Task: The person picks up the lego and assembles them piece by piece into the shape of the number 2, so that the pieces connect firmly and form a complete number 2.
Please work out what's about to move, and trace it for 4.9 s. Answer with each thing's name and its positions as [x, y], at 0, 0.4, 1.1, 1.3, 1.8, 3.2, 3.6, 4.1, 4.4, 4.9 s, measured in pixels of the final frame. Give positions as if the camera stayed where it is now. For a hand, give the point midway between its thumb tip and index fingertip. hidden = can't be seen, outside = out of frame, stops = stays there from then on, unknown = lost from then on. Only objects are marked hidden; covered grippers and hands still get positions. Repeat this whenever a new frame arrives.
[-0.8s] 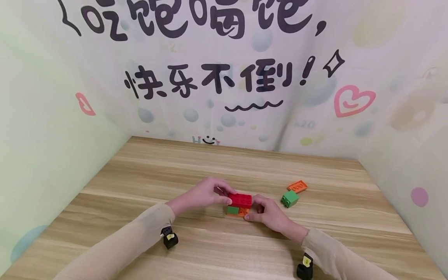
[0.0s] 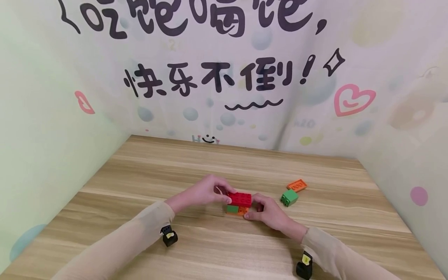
right hand: [242, 210] [242, 210] [242, 209] [242, 209] [244, 210] [245, 209] [244, 208] [245, 208] [253, 201] [267, 189]

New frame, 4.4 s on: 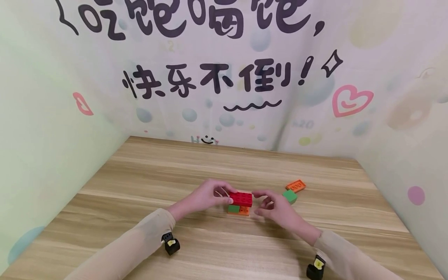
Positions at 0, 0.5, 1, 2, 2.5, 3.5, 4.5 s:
green square lego brick: [290, 197] [290, 197] [290, 197] [290, 197] [287, 198] [283, 193] [272, 193]
right hand: [252, 202] [266, 190] [276, 189] [282, 197] [282, 200] [280, 192] [270, 191]

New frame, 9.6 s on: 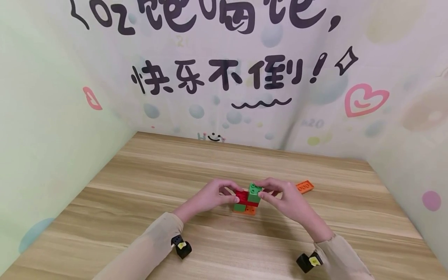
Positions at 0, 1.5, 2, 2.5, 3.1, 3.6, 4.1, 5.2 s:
right hand: [255, 190] [255, 191] [253, 191] [254, 192] [253, 191] [253, 190] [253, 190] [279, 180]

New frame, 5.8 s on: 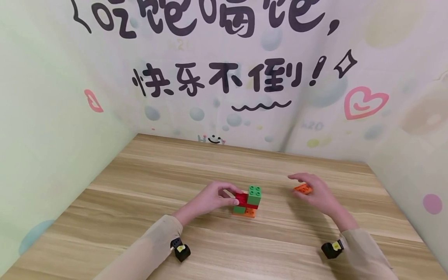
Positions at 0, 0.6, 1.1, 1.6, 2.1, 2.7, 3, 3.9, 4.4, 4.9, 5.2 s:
flat orange lego plate: [303, 189] [302, 189] [302, 190] [304, 190] [306, 186] [296, 183] [292, 184] [282, 182] [279, 181] [277, 178] [274, 176]
right hand: [290, 185] [294, 189] [295, 190] [298, 190] [297, 186] [291, 182] [288, 181] [281, 181] [279, 179] [277, 178] [276, 176]

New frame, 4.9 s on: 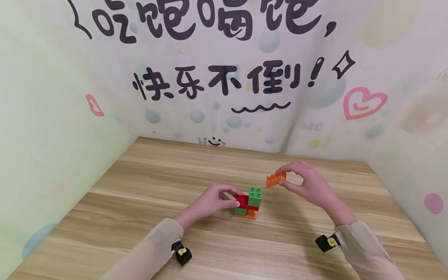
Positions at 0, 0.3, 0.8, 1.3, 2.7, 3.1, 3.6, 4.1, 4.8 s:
flat orange lego plate: [277, 179] [273, 177] [270, 174] [264, 176] [253, 183] [251, 186] [250, 189] stops
right hand: [277, 179] [276, 177] [274, 175] [269, 177] [258, 185] [257, 188] stops

